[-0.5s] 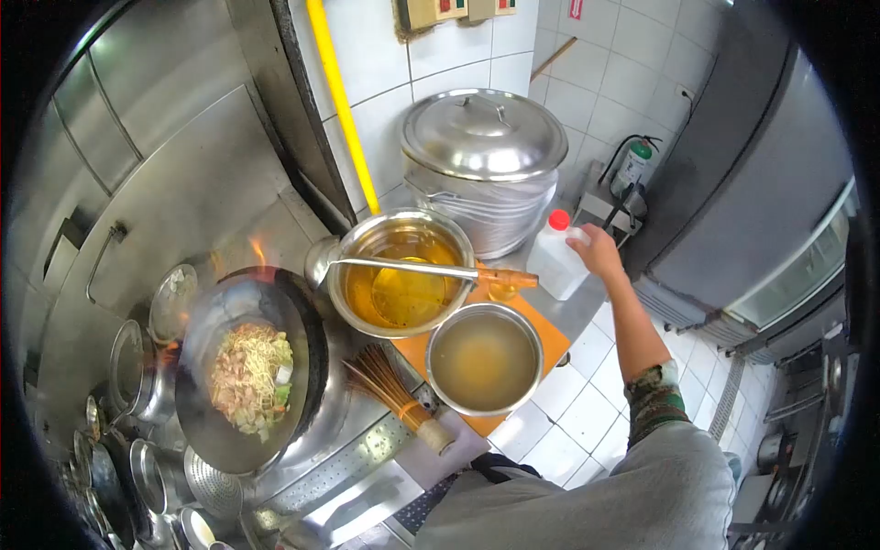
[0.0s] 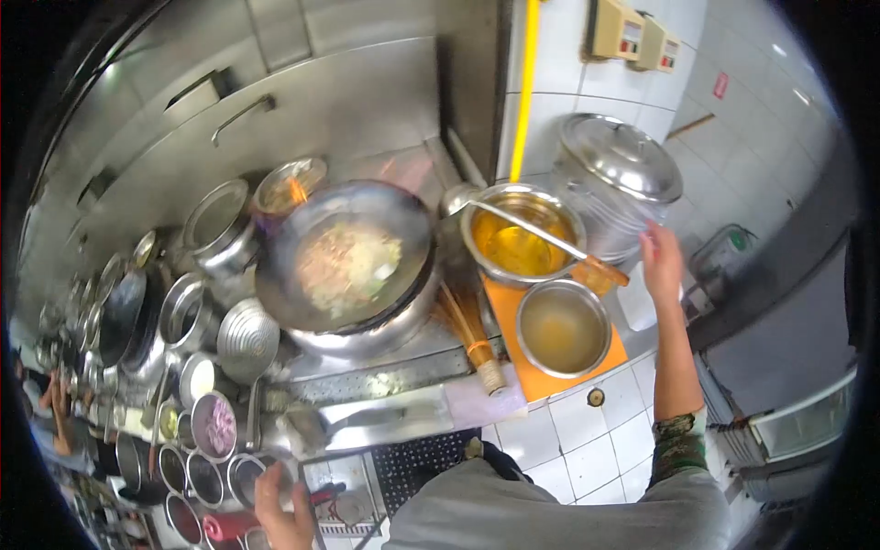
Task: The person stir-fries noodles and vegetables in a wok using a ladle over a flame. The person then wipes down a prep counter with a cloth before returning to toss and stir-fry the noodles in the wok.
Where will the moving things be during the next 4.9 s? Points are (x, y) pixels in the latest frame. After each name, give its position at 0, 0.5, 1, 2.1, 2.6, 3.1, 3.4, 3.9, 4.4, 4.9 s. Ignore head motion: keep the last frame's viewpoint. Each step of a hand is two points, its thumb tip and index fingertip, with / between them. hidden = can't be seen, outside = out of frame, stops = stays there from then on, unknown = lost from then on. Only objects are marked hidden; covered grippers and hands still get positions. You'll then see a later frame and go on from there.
large dark wok with noodles: (346, 258) (346, 258) (346, 258) (345, 278) (344, 286) (334, 274) (330, 290) (326, 278) (331, 259) (329, 255)
steel ladle with wooden handle: (529, 230) (518, 214) (410, 254) (395, 251) (409, 262) (411, 272) (415, 278) (445, 256) (410, 261) (376, 248)
left hand: (296, 489)/(281, 469) (306, 504)/(287, 486) (339, 369)/(322, 345) (376, 376)/(369, 377) (377, 387)/(370, 385) (368, 357)/(361, 358) (364, 385)/(357, 383) (358, 362)/(351, 361) (357, 333)/(347, 322) (352, 346)/(335, 329)
right hand: (638, 244)/(647, 228) (564, 248)/(554, 226) (469, 263)/(440, 246) (465, 265)/(435, 247) (479, 276)/(449, 257) (476, 288)/(450, 268) (487, 286)/(458, 268) (519, 267)/(486, 249) (422, 301)/(426, 268) (393, 269)/(388, 251)

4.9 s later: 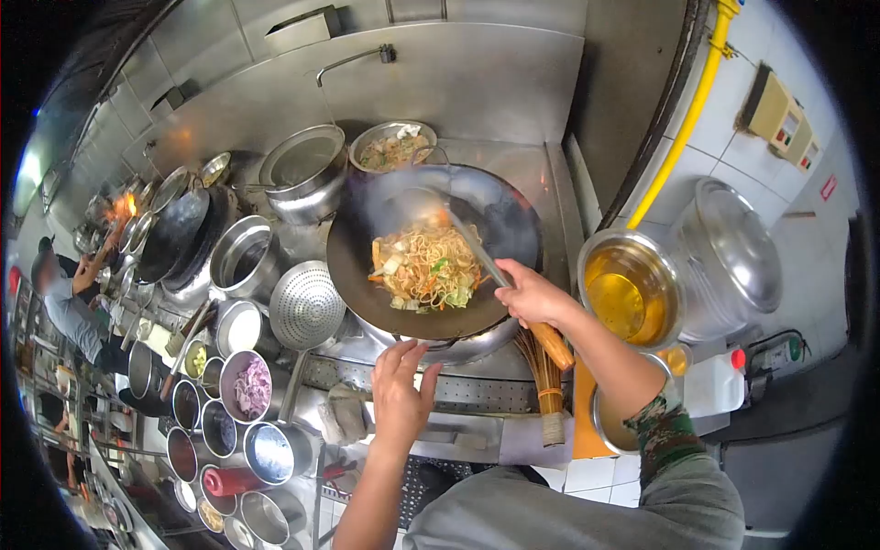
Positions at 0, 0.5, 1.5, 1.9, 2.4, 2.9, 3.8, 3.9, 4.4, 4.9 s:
large dark wok with noodles: (433, 253) (428, 274) (415, 270) (433, 277) (423, 268) (427, 259) (435, 266) (441, 264) (435, 254) (438, 255)
steel ladle with wooden handle: (484, 258) (522, 273) (526, 328) (510, 325) (519, 320) (568, 333) (524, 323) (517, 314) (518, 354) (651, 495)
left hand: (436, 370)/(423, 348) (456, 358)/(443, 356) (433, 383)/(422, 378) (440, 387)/(429, 385) (435, 379)/(423, 374) (425, 361)/(415, 356) (433, 376)/(421, 372) (430, 392)/(419, 389) (433, 353)/(422, 348) (373, 397)/(367, 373)
right hand: (501, 293)/(499, 268) (597, 299)/(570, 268) (602, 384)/(583, 349) (573, 378)/(556, 345) (592, 366)/(570, 332) (639, 386)/(624, 349) (598, 376)/(580, 345) (576, 368)/(563, 337) (517, 435)/(535, 399) outside/(647, 521)

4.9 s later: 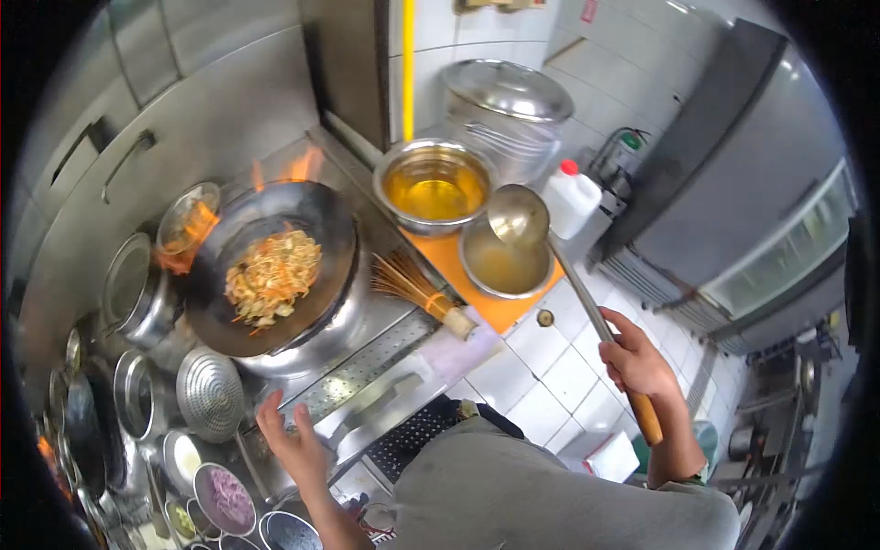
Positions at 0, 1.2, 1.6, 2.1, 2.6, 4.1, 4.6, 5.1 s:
steel ladle with wooden handle: (577, 293) (350, 270) (323, 274) (443, 234) (591, 301) (336, 238) hidden hidden
left hand: (300, 409)/(280, 394) (323, 495)/(310, 488) (329, 476)/(317, 469) (311, 338)/(297, 334) (311, 341)/(295, 336) (383, 502)/(362, 499) unknown
right hand: (604, 349)/(599, 314) (382, 304)/(369, 278) (361, 292)/(339, 261) (501, 274)/(479, 251) (619, 352)/(608, 319) (385, 252)/(364, 242) unknown

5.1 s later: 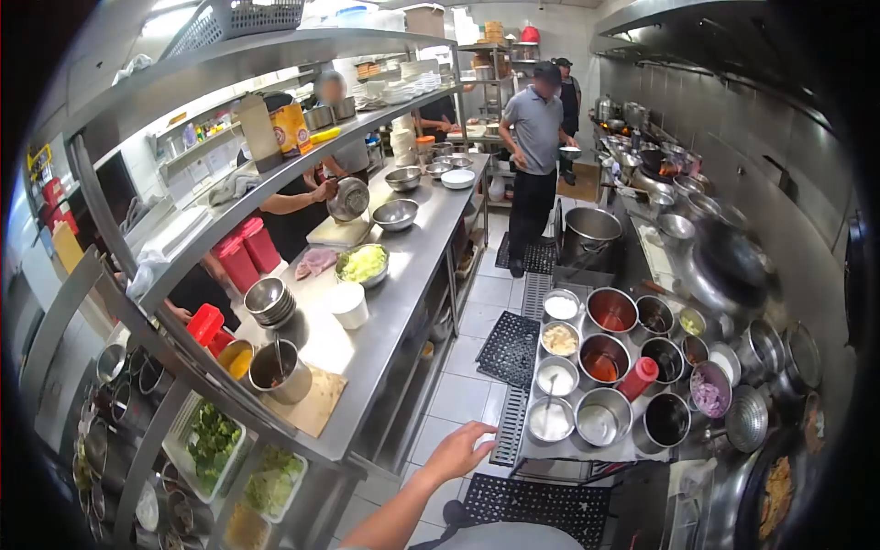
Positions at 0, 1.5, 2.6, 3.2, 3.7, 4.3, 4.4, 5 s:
steel ladle with wooden handle: hidden hidden (694, 470) (694, 470) (752, 469) hidden hidden hidden
left hand: (495, 446)/(497, 433) (539, 528)/(534, 528) (473, 515)/(468, 517) (471, 506)/(465, 507) (510, 504)/(499, 505) (706, 514)/(708, 504) (731, 515)/(735, 504) (762, 526)/(763, 518)

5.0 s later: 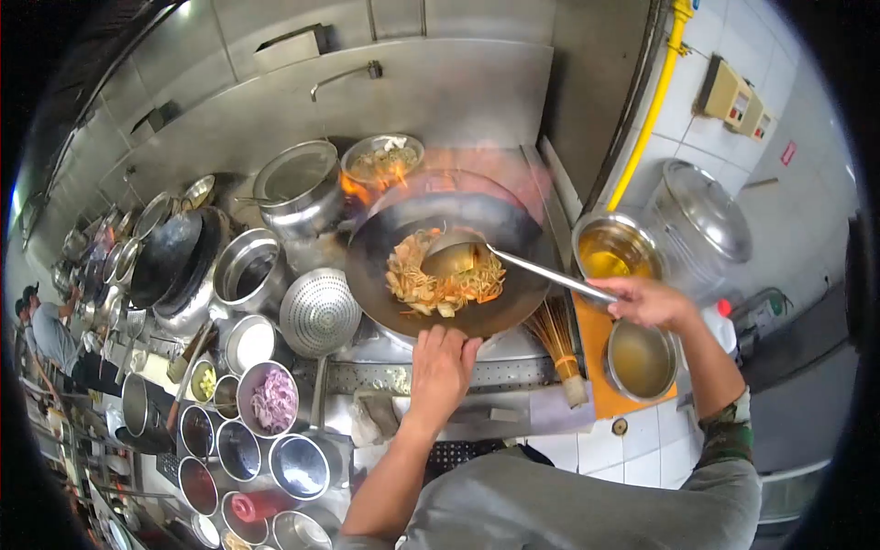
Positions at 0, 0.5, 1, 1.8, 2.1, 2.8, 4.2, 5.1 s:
large dark wok with noodles: (448, 265) (443, 271) (440, 257) (441, 281) (444, 279) (439, 254) (441, 246) (454, 245)
steel ladle with wooden handle: (536, 271) (527, 279) (518, 280) (529, 290) (520, 277) (549, 295) (502, 237) (523, 259)
left hand: (476, 342)/(463, 342) (467, 348)/(458, 347) (468, 344)/(461, 341) (465, 366)/(454, 359) (463, 400)/(456, 394) (460, 345)/(452, 340) (486, 447)/(475, 426) (477, 330)/(463, 329)
right hand: (605, 306)/(585, 271) (596, 316)/(571, 288) (581, 312)/(558, 285) (604, 328)/(578, 298) (590, 315)/(566, 290) (578, 361)/(578, 322) (522, 278)/(521, 247) (560, 314)/(549, 275)

